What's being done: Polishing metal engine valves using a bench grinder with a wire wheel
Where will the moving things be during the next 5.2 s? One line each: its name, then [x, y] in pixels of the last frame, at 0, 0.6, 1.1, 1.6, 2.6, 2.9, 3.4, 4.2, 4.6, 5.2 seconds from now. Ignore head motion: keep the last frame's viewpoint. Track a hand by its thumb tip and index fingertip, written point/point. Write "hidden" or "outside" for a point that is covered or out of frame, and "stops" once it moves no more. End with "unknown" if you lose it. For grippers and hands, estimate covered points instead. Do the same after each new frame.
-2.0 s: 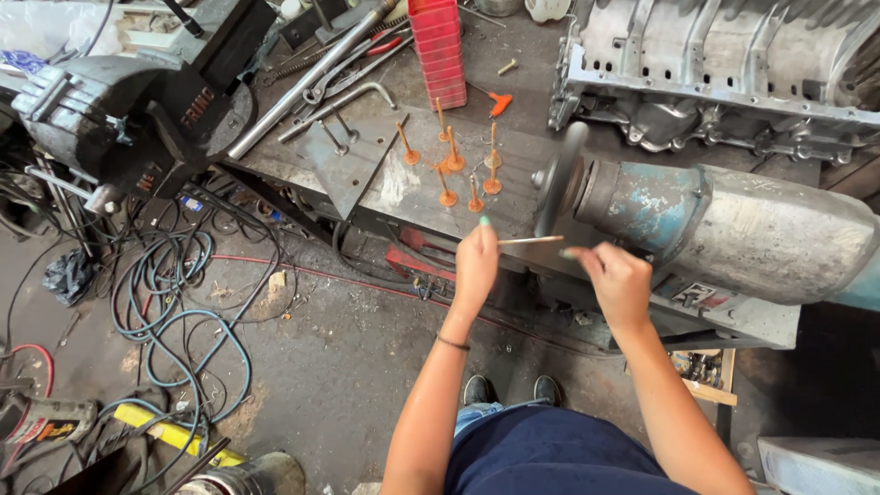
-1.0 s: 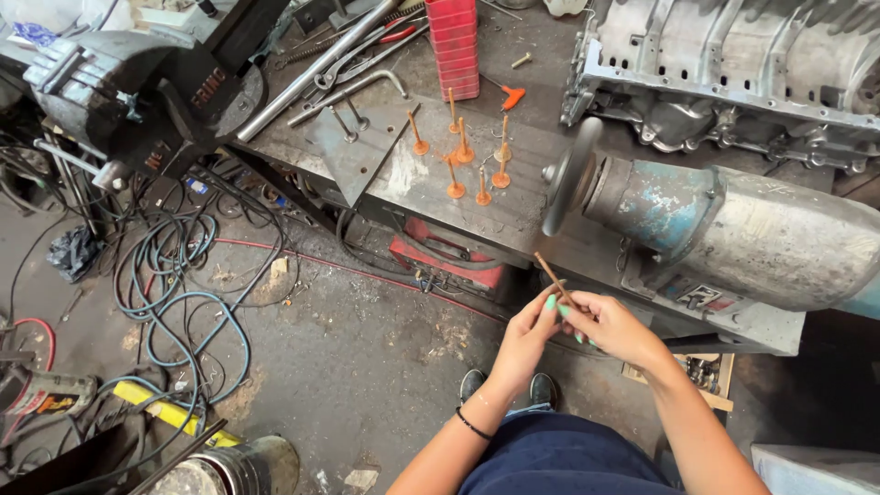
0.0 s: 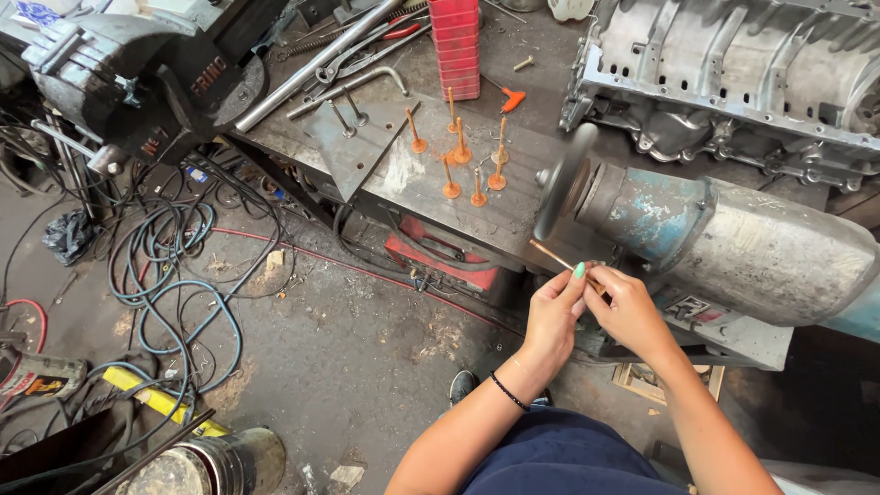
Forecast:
rusty metal engine valve: [565, 264] [565, 258] [567, 259] [562, 273] [549, 271] [548, 271] [552, 274] [547, 272] [554, 283] [560, 269]
left hand: [587, 267]/[590, 263] [588, 260]/[588, 259] [590, 261]/[588, 261] [579, 281]/[581, 276] [558, 282]/[559, 281] [558, 282]/[559, 281] [561, 285]/[564, 285] [554, 286]/[551, 286] [567, 295]/[561, 291] [582, 276]/[572, 278]
right hand: [578, 286]/[580, 284] [580, 279]/[577, 278] [578, 279]/[572, 278] [571, 308]/[558, 299] [550, 300]/[538, 296] [548, 298]/[535, 295] [555, 302]/[543, 294] [546, 305]/[532, 296] [556, 320]/[555, 307] [579, 296]/[570, 301]

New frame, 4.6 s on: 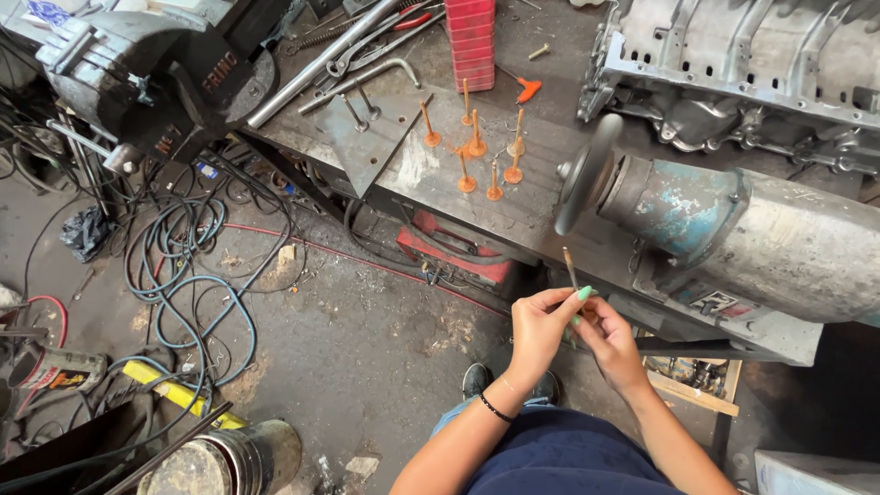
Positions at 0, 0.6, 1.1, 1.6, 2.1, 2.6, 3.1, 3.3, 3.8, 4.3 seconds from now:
rusty metal engine valve: [573, 279] [580, 265] [584, 259] [586, 259] [587, 260] [585, 258] [591, 263] [583, 260] [590, 258] [583, 253]
left hand: [588, 292]/[581, 288] [602, 272]/[592, 273] [607, 260]/[602, 264] [604, 256]/[604, 262] [606, 257]/[610, 258] [608, 255]/[618, 255] [604, 262]/[618, 257] [596, 265]/[608, 266] [606, 261]/[615, 263] [598, 251]/[609, 253]
right hand: [576, 317]/[574, 304] [600, 293]/[590, 298] [608, 280]/[603, 292] [599, 281]/[598, 286] [602, 288]/[610, 282] [614, 289]/[618, 279] [613, 294]/[624, 273] [622, 290]/[615, 276] [625, 278]/[613, 276] [614, 275]/[610, 265]

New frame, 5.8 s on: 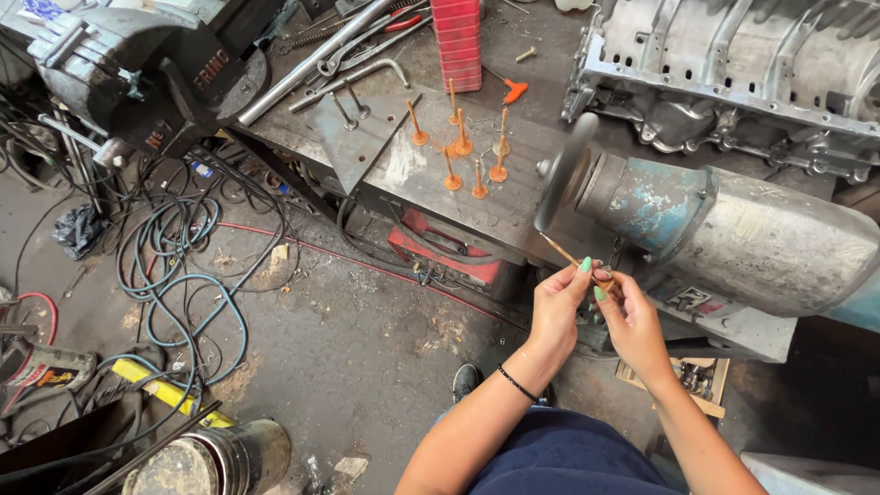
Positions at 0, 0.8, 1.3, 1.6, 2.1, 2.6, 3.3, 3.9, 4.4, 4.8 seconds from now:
rusty metal engine valve: [572, 258] [570, 254] [562, 251] [554, 243] [554, 243] [569, 269] [565, 248] [559, 240] [560, 242] [571, 252]
left hand: [589, 265]/[597, 262] [588, 257]/[598, 250] [577, 253]/[583, 248] [568, 245]/[574, 240] [568, 247]/[574, 242] [531, 290]/[532, 267] [586, 259]/[595, 254] [577, 249]/[583, 245] [579, 250]/[585, 245] [591, 262]/[594, 255]
right hand: [598, 289]/[596, 273] [598, 286]/[604, 262] [587, 281]/[594, 259] [575, 271]/[583, 250] [579, 273]/[586, 251] [599, 299]/[605, 278] [603, 263]/[588, 266] [592, 255]/[581, 256] [596, 256]/[583, 256] [605, 266]/[593, 269]

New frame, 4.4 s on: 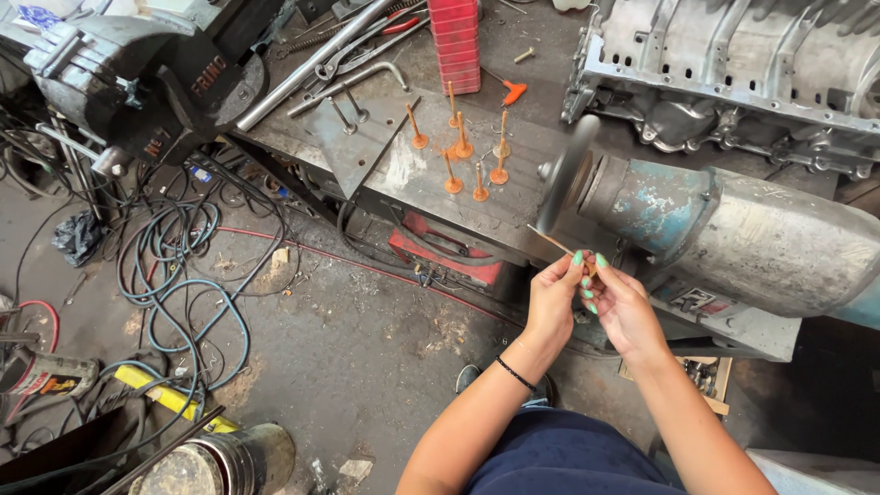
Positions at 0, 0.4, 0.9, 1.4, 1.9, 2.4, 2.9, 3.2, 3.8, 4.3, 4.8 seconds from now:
left hand: [581, 255]/[586, 251] [593, 267]/[596, 260] [589, 264]/[593, 256] [592, 257]/[596, 254] [586, 251]/[590, 249] [588, 251]/[593, 252] [591, 254]/[594, 253] [595, 255]/[593, 256] [606, 266]/[597, 267] [595, 261]/[588, 260] [590, 251]/[588, 251]
right hand: [598, 262]/[585, 262] [607, 272]/[595, 275] [609, 270]/[590, 291] [593, 280]/[597, 278] [589, 267]/[590, 269] [592, 266]/[593, 268] [596, 269]/[595, 271] [607, 267]/[598, 286] [603, 274]/[588, 276] [600, 290]/[612, 266] [594, 281]/[604, 260]

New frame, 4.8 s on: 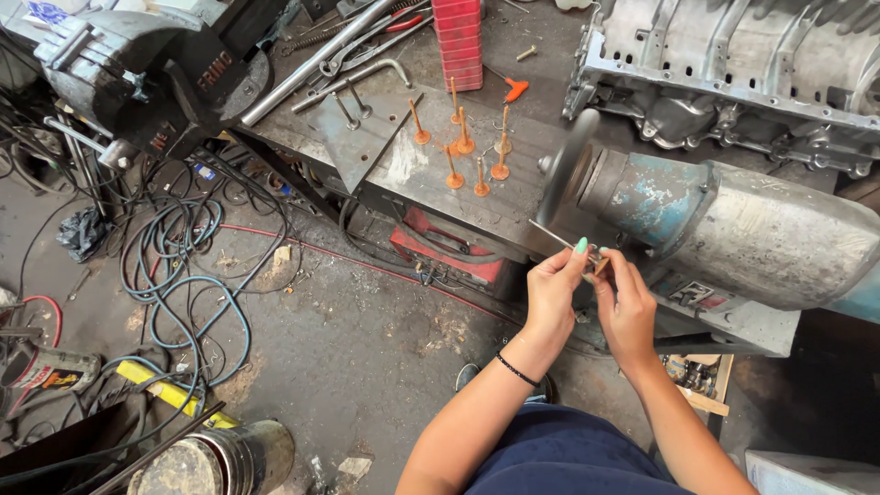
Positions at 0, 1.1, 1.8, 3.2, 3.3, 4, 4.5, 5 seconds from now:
left hand: [590, 243]/[587, 243] [597, 258]/[597, 258] [596, 270]/[602, 264] [514, 240]/[509, 258] [516, 236]/[511, 256] [519, 221]/[515, 242] [523, 221]/[519, 241] [509, 217]/[508, 237]
right hand: [593, 271]/[603, 251] [600, 284]/[611, 265] [611, 296]/[604, 286] [590, 270]/[581, 263] [590, 264]/[587, 248] [595, 250]/[601, 252] [595, 252]/[602, 258] [581, 247]/[589, 252]

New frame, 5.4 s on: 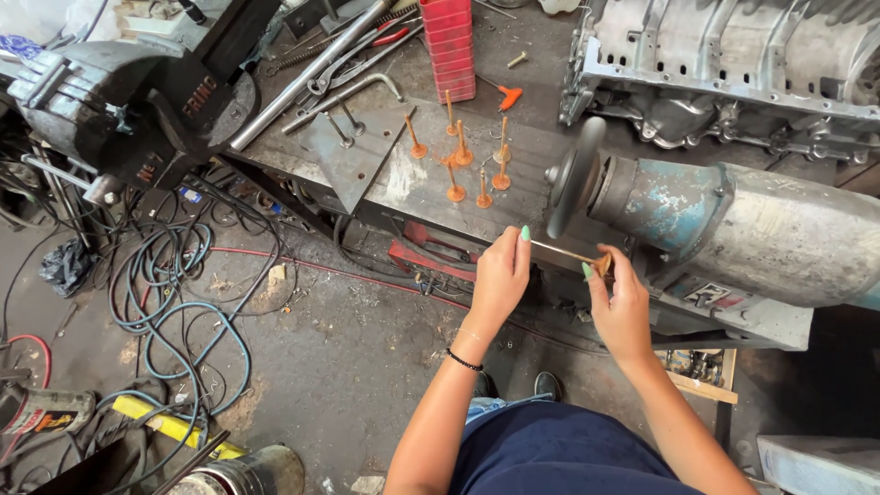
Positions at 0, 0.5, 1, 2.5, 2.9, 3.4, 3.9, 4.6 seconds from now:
rusty metal engine valve: [568, 253] [571, 250] [564, 243] [568, 263] [573, 245] [554, 240] [550, 239] [546, 239]
left hand: [525, 236]/[525, 251] [529, 229]/[525, 257] [521, 224]/[520, 252] [518, 244]/[519, 269] [526, 235]/[526, 255] [506, 229]/[508, 249] [509, 219]/[508, 240] [502, 226]/[505, 244]
right hand: [592, 267]/[602, 248] [609, 259]/[598, 267] [603, 251]/[591, 267] [596, 283]/[604, 258] [606, 260]/[612, 236] [581, 256]/[593, 236] [572, 261]/[588, 241] [570, 258]/[584, 240]

